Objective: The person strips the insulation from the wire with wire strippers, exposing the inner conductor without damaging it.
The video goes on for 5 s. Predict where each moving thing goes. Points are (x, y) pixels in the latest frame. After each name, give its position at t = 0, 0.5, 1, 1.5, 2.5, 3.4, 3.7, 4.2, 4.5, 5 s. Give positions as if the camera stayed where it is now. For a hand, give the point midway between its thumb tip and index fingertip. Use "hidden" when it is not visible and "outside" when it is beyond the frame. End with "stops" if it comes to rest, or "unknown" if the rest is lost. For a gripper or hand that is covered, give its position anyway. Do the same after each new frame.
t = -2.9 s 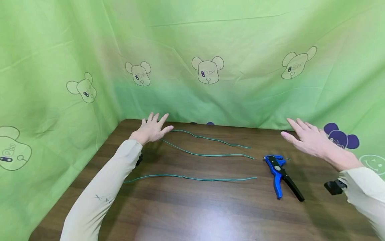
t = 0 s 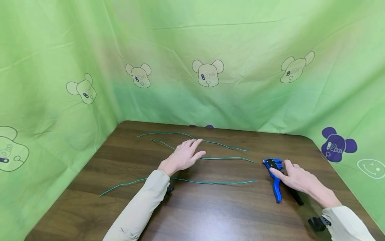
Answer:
blue and black wire stripper: (276, 173) (276, 173) (276, 173) (277, 174) (278, 171) (274, 163) (274, 160) (276, 154) (280, 155) (280, 153)
green insulated wire: (179, 179) (179, 179) (179, 179) (179, 179) (179, 179) (178, 179) (179, 177) (181, 171) (181, 171) (182, 168)
left hand: (214, 145) (219, 153) (226, 162) (228, 174) (223, 183) (221, 181) (221, 179) (222, 175) (222, 173) (223, 166)
right hand: (288, 169) (288, 172) (287, 178) (288, 176) (289, 175) (281, 162) (283, 160) (282, 156) (282, 155) (281, 152)

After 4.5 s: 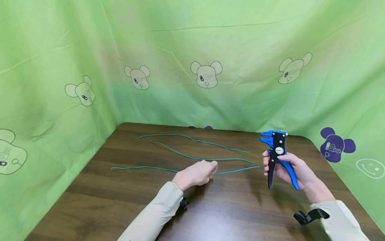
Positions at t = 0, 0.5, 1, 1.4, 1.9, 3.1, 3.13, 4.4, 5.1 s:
blue and black wire stripper: (279, 155) (279, 153) (276, 156) (277, 155) (277, 154) (273, 151) (274, 151) (266, 155) (264, 157)
green insulated wire: (180, 172) (182, 170) (180, 167) (180, 165) (177, 161) (177, 155) stops
left hand: (221, 174) (222, 167) (223, 159) (223, 156) (218, 153) (214, 145) stops
right hand: (281, 155) (279, 152) (276, 157) (276, 159) (276, 162) (274, 158) (274, 158) (268, 163) (266, 165)

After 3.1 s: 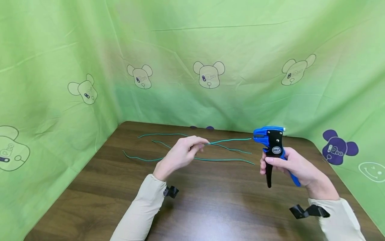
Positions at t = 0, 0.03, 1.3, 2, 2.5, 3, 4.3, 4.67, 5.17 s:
blue and black wire stripper: (276, 153) (276, 153) (268, 157) (266, 158) (265, 158) (265, 157) (265, 152) stops
right hand: (276, 160) (276, 160) (270, 164) (268, 166) (268, 167) (265, 167) (264, 162) stops

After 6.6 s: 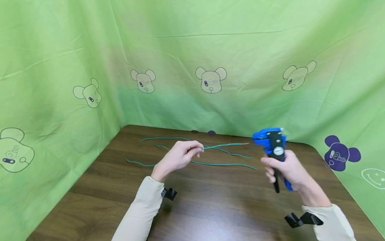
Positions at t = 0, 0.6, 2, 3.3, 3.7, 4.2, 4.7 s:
blue and black wire stripper: (281, 156) (299, 153) (278, 156) (278, 158) (277, 159) stops
green insulated wire: (178, 159) (174, 158) (180, 171) (181, 178) stops
left hand: (211, 150) (209, 151) (223, 171) (235, 173) (240, 167) (244, 164) (242, 165)

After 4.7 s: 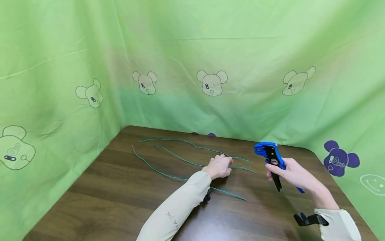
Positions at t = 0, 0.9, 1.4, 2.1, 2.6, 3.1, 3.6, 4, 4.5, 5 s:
green insulated wire: (202, 165) (201, 167) (201, 166) (201, 164) (199, 163) (197, 162) stops
left hand: (241, 167) (239, 169) (239, 166) (239, 161) (238, 159) (235, 158) stops

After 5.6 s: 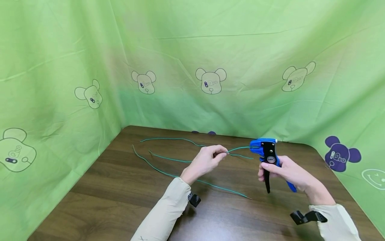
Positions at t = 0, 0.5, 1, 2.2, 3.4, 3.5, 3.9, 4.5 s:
blue and black wire stripper: (271, 161) (272, 161) (272, 161) (269, 160) (273, 157) (273, 157) (274, 157) (290, 154)
right hand: (272, 168) (273, 168) (273, 169) (267, 168) (273, 168) (273, 168) (274, 167) (286, 164)

